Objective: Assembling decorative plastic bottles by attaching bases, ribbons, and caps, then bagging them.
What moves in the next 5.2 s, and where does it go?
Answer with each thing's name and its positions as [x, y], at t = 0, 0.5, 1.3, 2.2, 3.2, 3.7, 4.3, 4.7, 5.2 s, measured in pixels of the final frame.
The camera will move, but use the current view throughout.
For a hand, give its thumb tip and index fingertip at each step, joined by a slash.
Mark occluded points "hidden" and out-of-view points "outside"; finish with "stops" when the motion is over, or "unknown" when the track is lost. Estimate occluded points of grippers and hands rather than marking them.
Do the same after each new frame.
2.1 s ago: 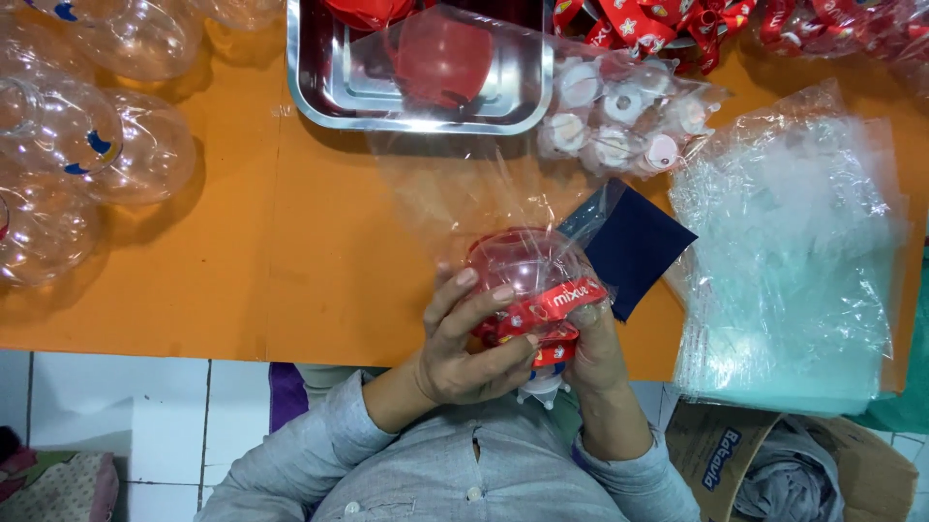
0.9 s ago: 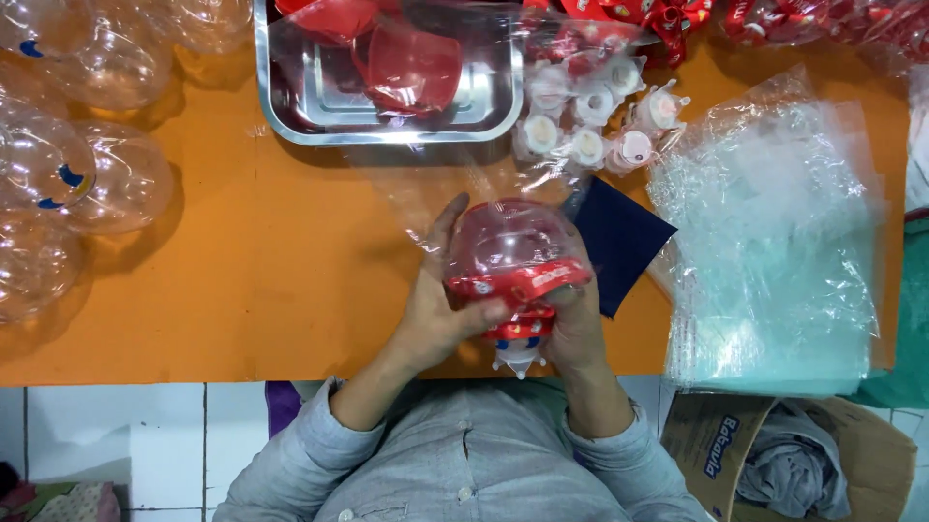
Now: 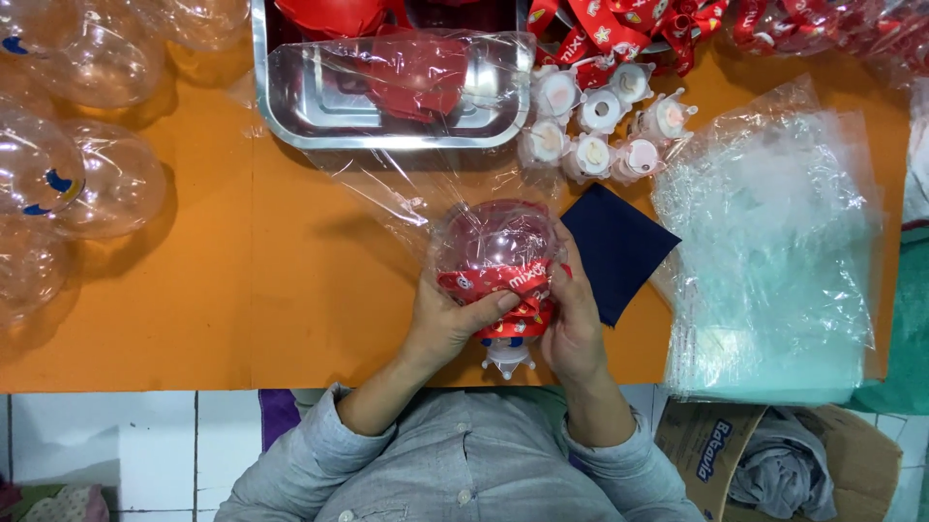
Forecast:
clear bottle with red ribbon and white crown cap: [502, 281] [498, 277] [490, 282] [460, 270] [430, 255] [449, 246] [464, 272] [446, 270] [411, 267]
clear plastic bag: [433, 157] [425, 159] [422, 155] [410, 149] [400, 151] [418, 161] [431, 217] [412, 237] [387, 248]
left hand: [518, 298]/[483, 226] [514, 306]/[481, 221] [508, 311]/[464, 219] [470, 303]/[457, 256] [450, 266]/[437, 228] [447, 308]/[404, 209] [414, 306]/[391, 233] [388, 283]/[393, 234] [350, 264]/[349, 231]
right hand: [556, 265]/[543, 211] [546, 274]/[537, 204] [530, 266]/[517, 218] [496, 270]/[537, 215] [424, 351]/[457, 248] [457, 339]/[499, 236] [483, 330]/[514, 220] [467, 308]/[495, 249] [435, 320]/[480, 181]

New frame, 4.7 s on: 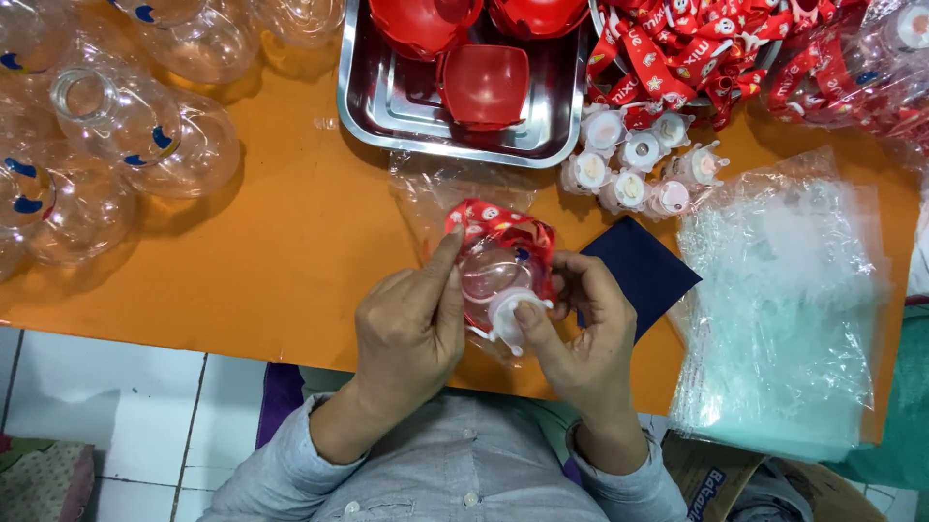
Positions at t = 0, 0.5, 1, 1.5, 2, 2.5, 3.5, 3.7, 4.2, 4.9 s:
clear bottle with red ribbon and white crown cap: [502, 273] [473, 265] [481, 287] [517, 281] [508, 271] [522, 276] [526, 316] [523, 289] [525, 278] [531, 288]
clear plastic bag: [476, 239] [454, 245] [446, 269] [492, 293] [501, 282] [518, 292] [526, 316] [520, 286] [518, 268] [551, 292]
left hand: [450, 277]/[461, 234] [419, 254]/[424, 225] [457, 263]/[476, 242] [500, 264]/[531, 230] [479, 303]/[466, 233] [504, 233]/[523, 171] [572, 217]/[614, 139] [511, 295]/[479, 216] [453, 234]/[452, 203] [506, 348]/[510, 295]
right hand: [518, 309]/[544, 261] [490, 316]/[542, 198] [489, 289]/[500, 241] [501, 267]/[546, 267] [502, 281]/[548, 203] [516, 261]/[529, 221] [506, 262]/[553, 248] [505, 249]/[558, 230] [497, 260]/[571, 249] [595, 329]/[665, 256]

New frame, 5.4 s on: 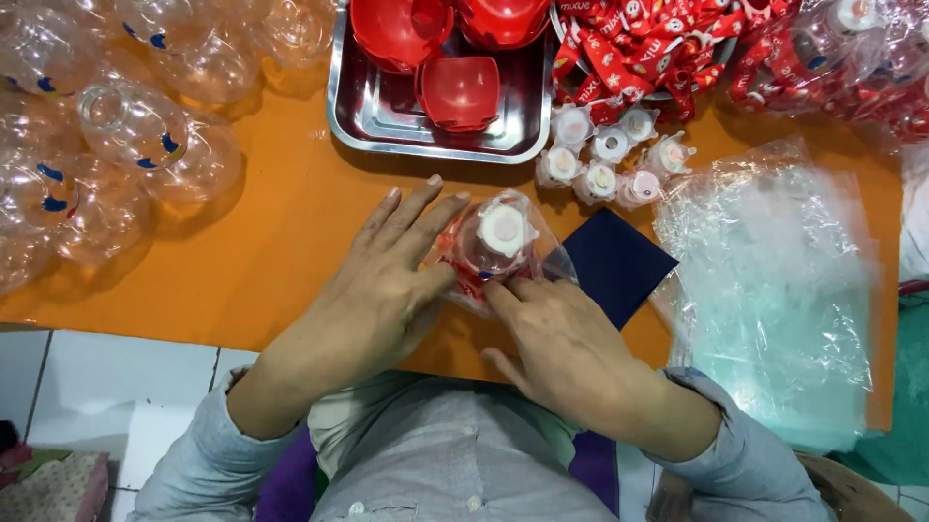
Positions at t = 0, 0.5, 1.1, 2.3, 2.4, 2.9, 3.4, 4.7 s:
clear bottle with red ribbon and white crown cap: [489, 252] [486, 242] [483, 238] [487, 241] [490, 251] [479, 212] [486, 224] [473, 235]
clear plastic bag: [504, 257] [506, 240] [513, 238] [488, 233] [491, 243] [480, 204] [487, 219] [469, 230]
left hand: [443, 288]/[460, 269] [450, 281]/[453, 279] [436, 275]/[447, 235] [474, 147]/[500, 150] [496, 154]/[510, 159] [485, 212]/[442, 150] [443, 204]/[452, 153] [446, 265]/[461, 159]
right hand: [485, 354]/[493, 306] [446, 365]/[456, 308] [517, 308]/[514, 291] [481, 248]/[469, 196] [497, 251]/[465, 210] [499, 220]/[487, 161] [473, 222]/[481, 153] [465, 278]/[455, 214]

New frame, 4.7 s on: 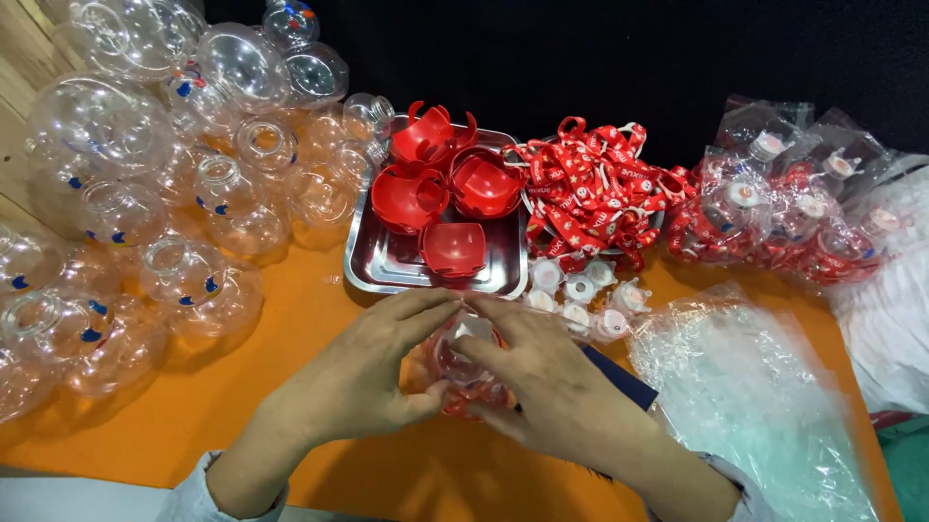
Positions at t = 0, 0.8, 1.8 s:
clear bottle with red ribbon and white crown cap: [467, 364] [470, 377] [491, 380]
clear plastic bag: [464, 360] [463, 367] [501, 368]
left hand: [443, 393]/[458, 302] [434, 373]/[428, 305] [458, 353]/[463, 343]
right hand: [461, 404]/[453, 346] [459, 367]/[464, 355] [550, 353]/[548, 348]

